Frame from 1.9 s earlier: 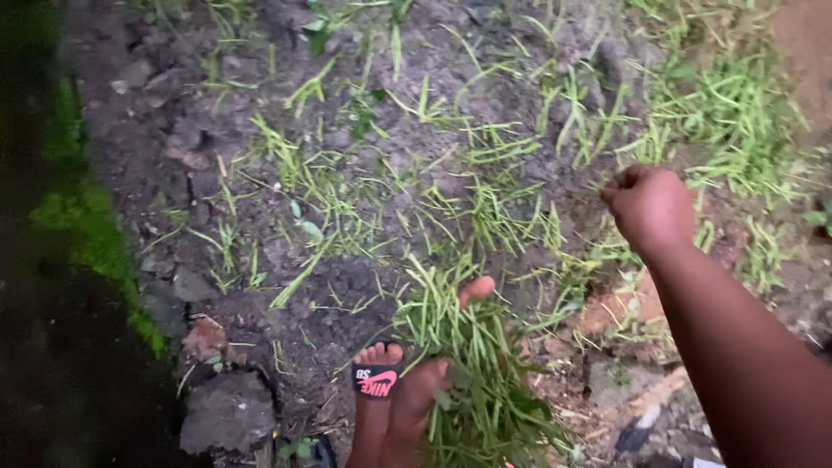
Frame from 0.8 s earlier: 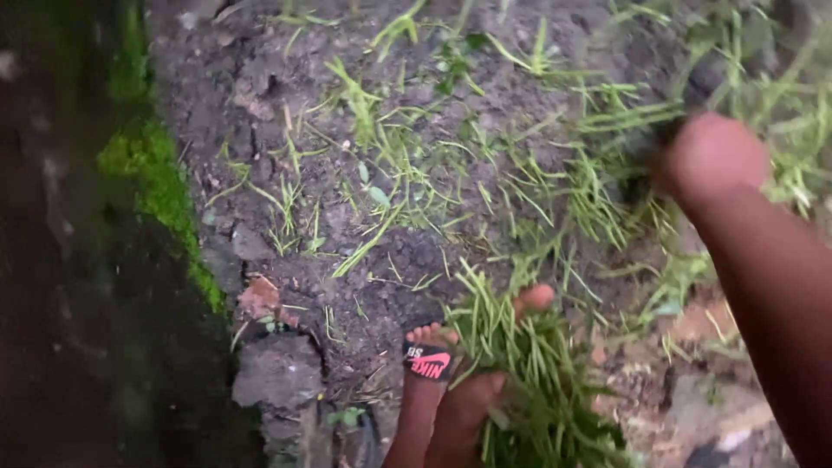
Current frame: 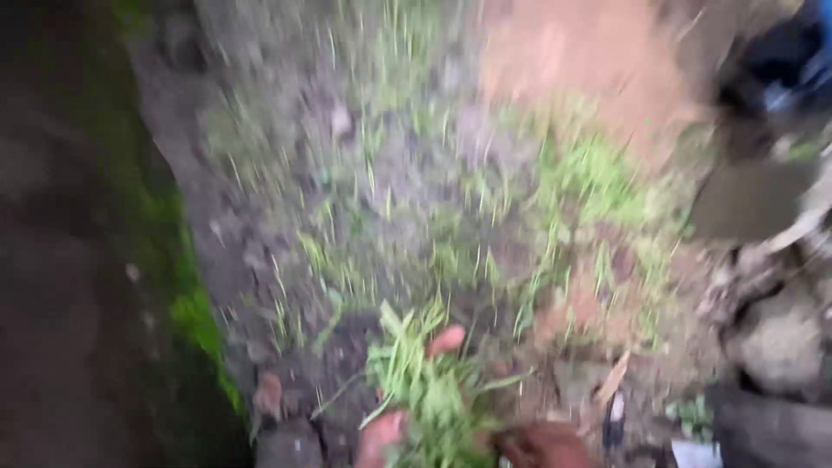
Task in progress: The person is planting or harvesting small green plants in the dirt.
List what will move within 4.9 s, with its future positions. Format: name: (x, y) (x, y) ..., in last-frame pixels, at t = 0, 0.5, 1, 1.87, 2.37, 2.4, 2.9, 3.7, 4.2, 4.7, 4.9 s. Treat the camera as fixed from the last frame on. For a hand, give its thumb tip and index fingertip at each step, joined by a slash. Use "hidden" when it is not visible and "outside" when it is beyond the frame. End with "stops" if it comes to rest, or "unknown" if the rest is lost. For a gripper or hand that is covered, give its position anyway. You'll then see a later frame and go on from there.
large bunch of green stems: (429, 396) (371, 403) (299, 412) outside (241, 452) (252, 431) (361, 367) (374, 341) (338, 344) (338, 364) (306, 362)

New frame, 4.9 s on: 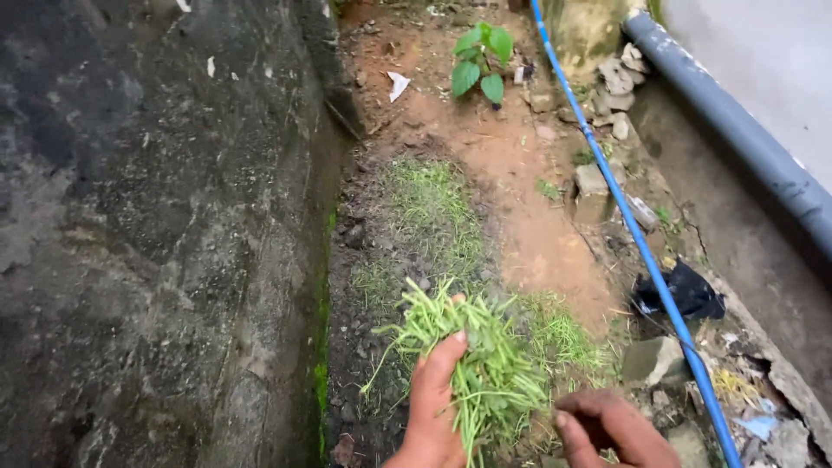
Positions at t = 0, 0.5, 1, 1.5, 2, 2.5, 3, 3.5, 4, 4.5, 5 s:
large bunch of green stems: (477, 364) (500, 387) (532, 385) (543, 393) (547, 393) (542, 397) (592, 400) (590, 404) (582, 406) (569, 401) (554, 391)
small bunch of green stems: hidden hidden hidden hidden (614, 330) (698, 343) (770, 434) (786, 465) (677, 409) (650, 401) (667, 376)
left hand: (461, 340)/(481, 322) (511, 381)/(499, 324) (545, 396)/(526, 338) (550, 402)/(538, 343) (552, 419)/(544, 356) (554, 425)/(554, 369) (593, 407)/(585, 362) (597, 416)/(589, 382) (589, 418)/(584, 370) (574, 410)/(568, 362) (556, 399)/(548, 364)
right hand: (560, 420)/(562, 407) (576, 367)/(593, 363) (539, 312)/(543, 304) (647, 293)/(629, 288) (578, 335)/(581, 340) (752, 347)/(730, 345) (817, 379)/(795, 395) (794, 401)/(781, 420) (639, 401)/(637, 389) (615, 393)/(616, 383) (627, 384)/(627, 383)

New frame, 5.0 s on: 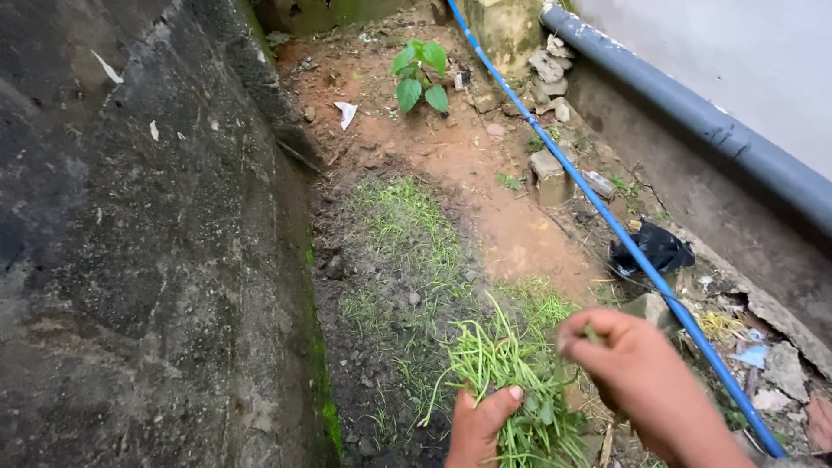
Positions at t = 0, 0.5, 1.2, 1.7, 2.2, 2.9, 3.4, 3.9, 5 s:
large bunch of green stems: (514, 387) (514, 391) (502, 381) (460, 382) (461, 393) (480, 383) (478, 382) (476, 381) (490, 386)
small bunch of green stems: (588, 338) (661, 354) (637, 401) (603, 411) (605, 379) (615, 407) (651, 403) (593, 434) (615, 400)
left hand: (514, 394)/(503, 363) (514, 395)/(508, 363) (487, 364)/(499, 341) (446, 365)/(466, 357) (445, 378)/(453, 351) (461, 370)/(480, 362) unknown
right hand: (559, 358)/(560, 357) (675, 308)/(659, 311) (618, 405)/(606, 398) (566, 418)/(575, 409) (604, 385)/(588, 390) (588, 410)/(576, 392) (622, 387)/(618, 407) (551, 436)/(559, 417) (625, 422)/(608, 414)

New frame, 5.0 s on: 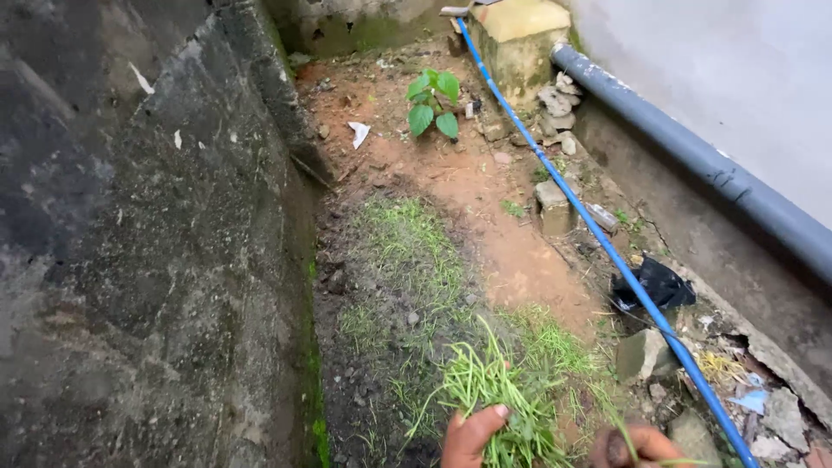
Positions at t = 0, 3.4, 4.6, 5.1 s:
large bunch of green stems: (501, 406) (541, 424) (513, 371) (530, 369)
small bunch of green stems: (627, 439) (630, 329) (749, 368) (652, 413)
left hand: (499, 408)/(497, 368) outside/(543, 437) (501, 352)/(523, 359) (519, 345)/(541, 354)
right hand: (636, 464)/(618, 452) (593, 317)/(586, 326) (729, 345)/(712, 331) (609, 404)/(600, 379)

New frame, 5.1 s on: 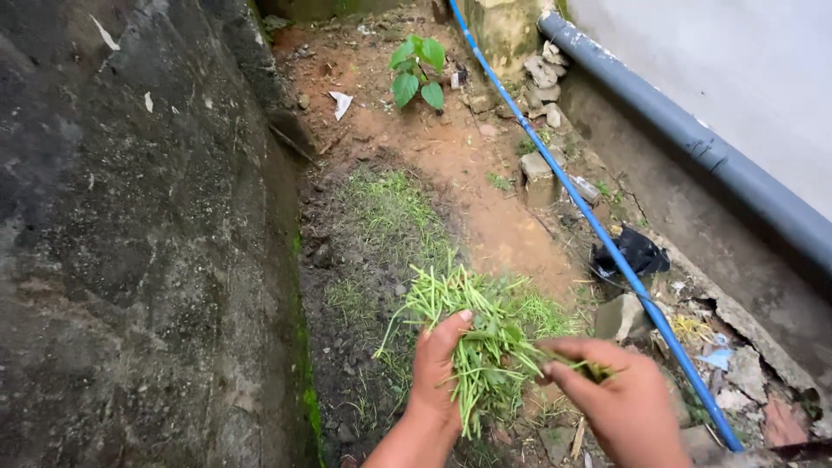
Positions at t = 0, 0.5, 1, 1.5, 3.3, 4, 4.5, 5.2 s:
large bunch of green stems: (474, 338) (448, 362) (459, 373) (445, 357) (414, 345) (450, 353) (447, 355) (440, 361)
small bunch of green stems: (588, 369) (629, 364) (623, 387) (701, 368) (481, 438) (528, 419) (544, 392) (519, 395)
left hand: (463, 315)/(485, 323) (436, 347)/(461, 349) (444, 358)/(469, 359) (433, 341)/(461, 343) (389, 326)/(410, 325) (414, 328)/(440, 328) (416, 329)/(438, 327) (418, 351)/(437, 332)
right hand: (549, 365)/(542, 342) (586, 343)/(573, 355) (611, 350)/(584, 355) (709, 357)/(681, 358) (502, 454)/(503, 456) (497, 432)/(499, 425) (503, 391)/(502, 384) (494, 403)/(496, 400)

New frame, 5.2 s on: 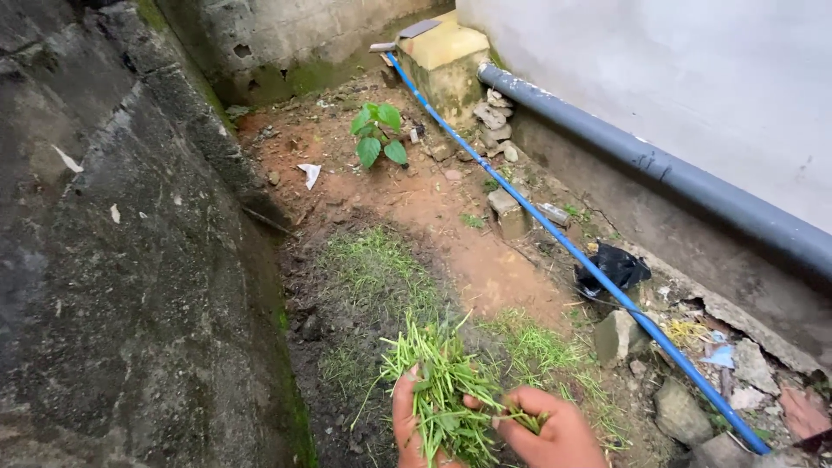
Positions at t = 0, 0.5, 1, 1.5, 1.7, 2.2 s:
large bunch of green stems: (439, 386) (424, 382) (423, 370) (450, 387) (456, 398) (446, 403)
small bunch of green stems: (523, 417) (550, 425) (610, 396) (651, 404) (673, 393) (646, 406)
left hand: (416, 377)/(435, 356) (396, 360)/(419, 352) (399, 348)/(422, 342) (436, 372)/(466, 371) (440, 386)/(469, 385) (432, 393)/(458, 384)
right hand: (498, 427)/(499, 424) (521, 431)/(528, 439) (590, 398)/(583, 397) (608, 403)/(610, 394) (636, 395)/(636, 385) (649, 357)/(633, 358)

